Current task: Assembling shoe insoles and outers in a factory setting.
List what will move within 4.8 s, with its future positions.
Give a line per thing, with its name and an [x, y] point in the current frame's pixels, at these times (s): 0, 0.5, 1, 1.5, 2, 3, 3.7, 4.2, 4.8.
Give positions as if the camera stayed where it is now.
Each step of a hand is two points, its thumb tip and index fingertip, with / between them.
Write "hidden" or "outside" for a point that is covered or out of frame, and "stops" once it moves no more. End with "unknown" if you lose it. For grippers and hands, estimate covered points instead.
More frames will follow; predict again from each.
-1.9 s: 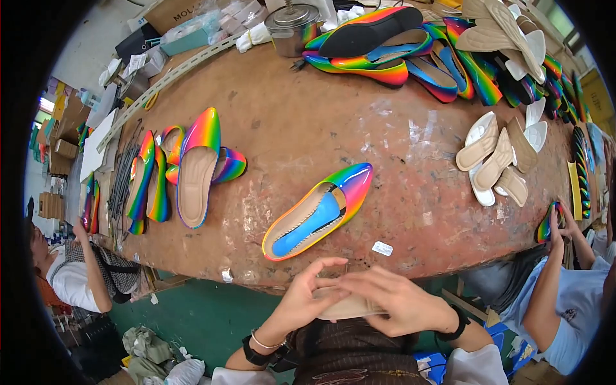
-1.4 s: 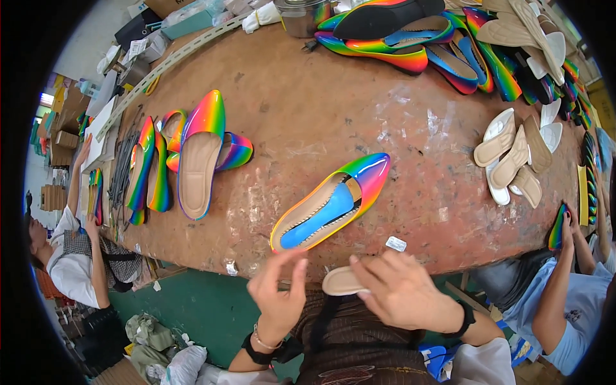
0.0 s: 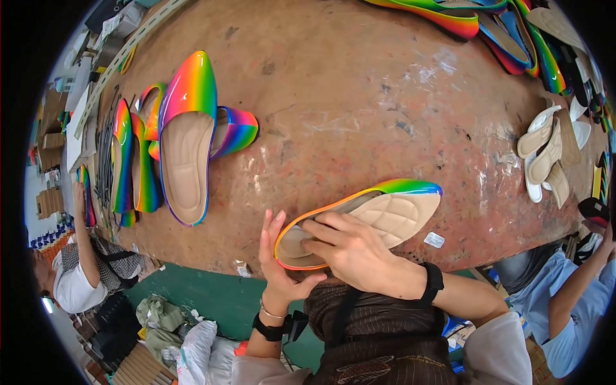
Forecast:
rainbow flat shoe with orange trim: [354, 217] [357, 216] [378, 214] [387, 210] [388, 210] [396, 195] [224, 182] [133, 153] [133, 153]
beige quilted insole: [371, 224] [367, 221] [379, 214] [386, 210] [386, 230] [394, 200] [213, 198] [138, 167] [138, 167]
beige quilted insole: [546, 154] [546, 154] [546, 154] [546, 154] [546, 154] [546, 154] [546, 154] [551, 159] [575, 171]
left hand: [331, 278]/[263, 226] [302, 253]/[297, 231] [343, 268]/[332, 239] [380, 217]/[363, 197] [405, 284]/[358, 232] [404, 269]/[360, 240] [258, 253]/[214, 236] [433, 55]/[432, 7] [410, 67]/[415, 67]
right hand: [326, 264]/[309, 243] [319, 265]/[301, 247] [402, 230]/[417, 196] [392, 218]/[421, 187] [398, 227]/[403, 208] [381, 231]/[389, 201] [507, 190]/[506, 172] [537, 161]/[546, 153] [572, 206]/[574, 179]

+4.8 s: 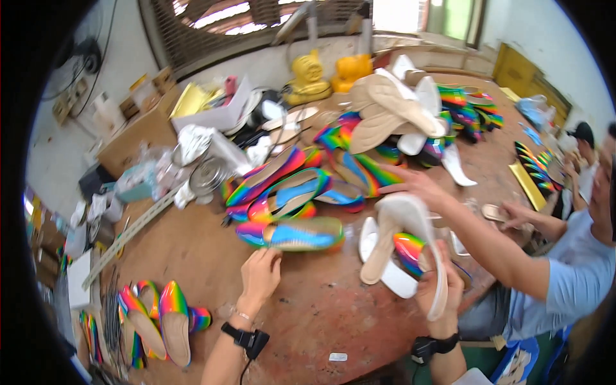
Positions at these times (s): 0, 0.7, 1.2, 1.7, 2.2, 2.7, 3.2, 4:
rainbow flat shoe with green trim: [291, 235] [313, 265] [286, 368] [276, 373] [283, 369] [286, 369] [288, 367] [287, 350]
beige quilted insole: [424, 245] [411, 334] [322, 362] [300, 367] [291, 374] [295, 372] [295, 370] [286, 354]
left hand: [278, 260]/[280, 258] [359, 296]/[336, 276] outside outside/[219, 377] outside/[222, 378] outside/[223, 380] outside/[247, 370] outside/[303, 372]
right hand: [448, 266]/[440, 244] [430, 314]/[401, 308] [319, 382]/[303, 374] outside/[272, 384] outside outside/[266, 384] outside [279, 338]/[279, 307]

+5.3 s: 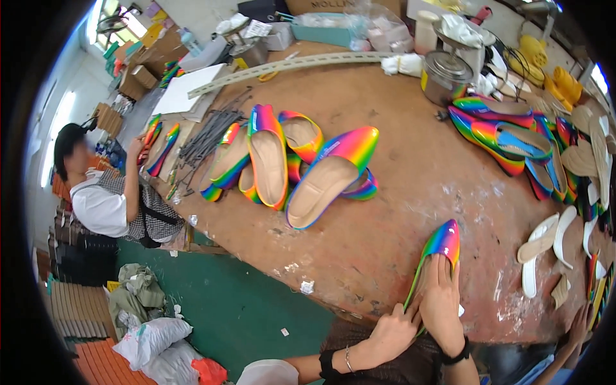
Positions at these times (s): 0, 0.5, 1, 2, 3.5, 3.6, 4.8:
rainbow flat shoe with orange trim: [268, 157] [268, 157] [268, 157] [270, 156] [309, 160] stops
rainbow flat shoe with blue-purple trim: [330, 177] [330, 177] [330, 177] [330, 177] [353, 178] [355, 181] [439, 218]
beige quilted insole: [321, 191] [321, 191] [321, 191] [321, 191] [344, 172] [346, 171] [416, 214]
left hand: [410, 329]/[415, 308] [414, 328]/[419, 309] [424, 331]/[425, 297] [260, 158]/[258, 160] [328, 166]/[330, 168] [337, 161]/[338, 161] [402, 206]/[387, 187]
right hand: [429, 291]/[439, 260] [430, 267]/[438, 250] [431, 257]/[434, 253] [467, 309]/[461, 296] unknown

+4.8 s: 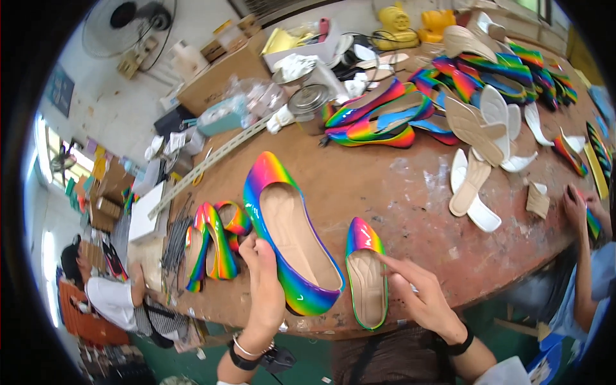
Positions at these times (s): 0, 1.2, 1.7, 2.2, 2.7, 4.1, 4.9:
rainbow flat shoe with blue-purple trim: [291, 236] [334, 265] [305, 261] [299, 259] [317, 264] [377, 259] [385, 251]
beige quilted insole: [296, 239] [337, 281] [303, 271] [296, 269] [315, 270] [386, 278] [390, 269]
left hand: [256, 242]/[264, 232] [311, 334]/[289, 265] [240, 308]/[270, 259] [234, 282]/[280, 241] [246, 283]/[308, 249] [400, 308]/[347, 270] [405, 303]/[348, 264]
right hand: [393, 278]/[381, 258] [345, 256]/[329, 226] [334, 292]/[322, 260] [335, 327]/[310, 287] [355, 307]/[327, 281] [386, 270]/[376, 233] [402, 280]/[392, 247]

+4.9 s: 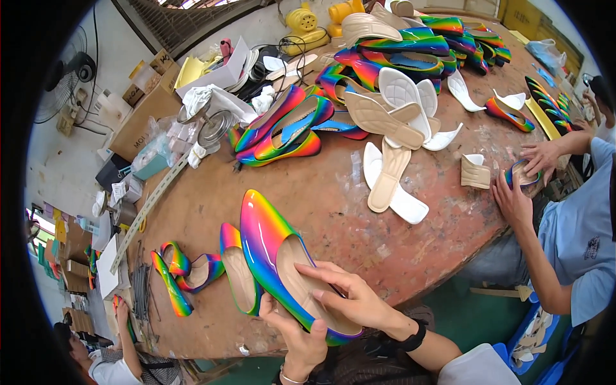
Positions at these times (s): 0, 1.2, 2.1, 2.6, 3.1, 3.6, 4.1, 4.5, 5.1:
rainbow flat shoe with blue-purple trim: [294, 269] [290, 289] [304, 335] [312, 315] [311, 306] [319, 308] [324, 307] [326, 307] [317, 300]
beige quilted insole: [308, 284] [312, 307] [325, 322] [333, 330] [316, 317] [320, 319] [324, 310] [326, 312] [322, 314]
left hand: [317, 320]/[264, 289] [326, 335]/[272, 310] [315, 365]/[268, 303] [274, 323]/[289, 278] [264, 269]/[302, 254] [315, 316]/[286, 294] [329, 306]/[301, 301] [315, 299]/[302, 302] [344, 340]/[286, 311]
right hand: [315, 295]/[298, 266] [319, 301]/[308, 279] [297, 334]/[295, 322] [319, 315]/[320, 294] [320, 319]/[314, 276] [327, 303]/[321, 297] [337, 305]/[340, 264] [328, 298]/[342, 276] [324, 306]/[311, 284]

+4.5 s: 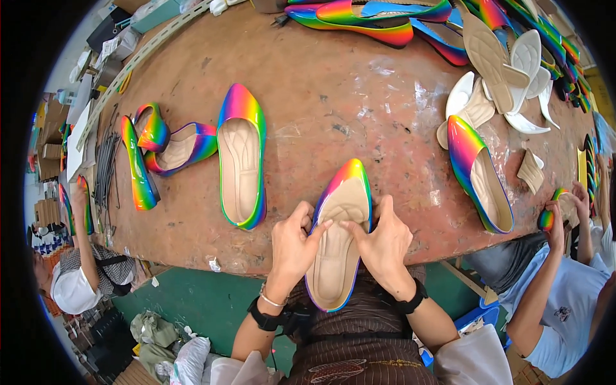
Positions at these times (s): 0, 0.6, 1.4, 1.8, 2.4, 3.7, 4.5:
rainbow flat shoe with blue-purple trim: [339, 236] [339, 227] [350, 225] [350, 224] [353, 222] [343, 219] [338, 203]
beige quilted insole: [338, 243] [338, 247] [342, 249] [340, 247] [343, 251] [341, 222] [333, 246]
left hand: [328, 221]/[310, 220] [350, 285]/[293, 232] [358, 291]/[320, 254] [361, 291]/[321, 253] [359, 286]/[331, 241] [348, 279]/[302, 203] [352, 204]/[349, 190]
right hand: [345, 225]/[373, 204] [344, 238]/[338, 204] [346, 242]/[342, 202] [345, 241]/[349, 200] [334, 229]/[343, 195] [384, 216]/[380, 199] [364, 217]/[366, 194]

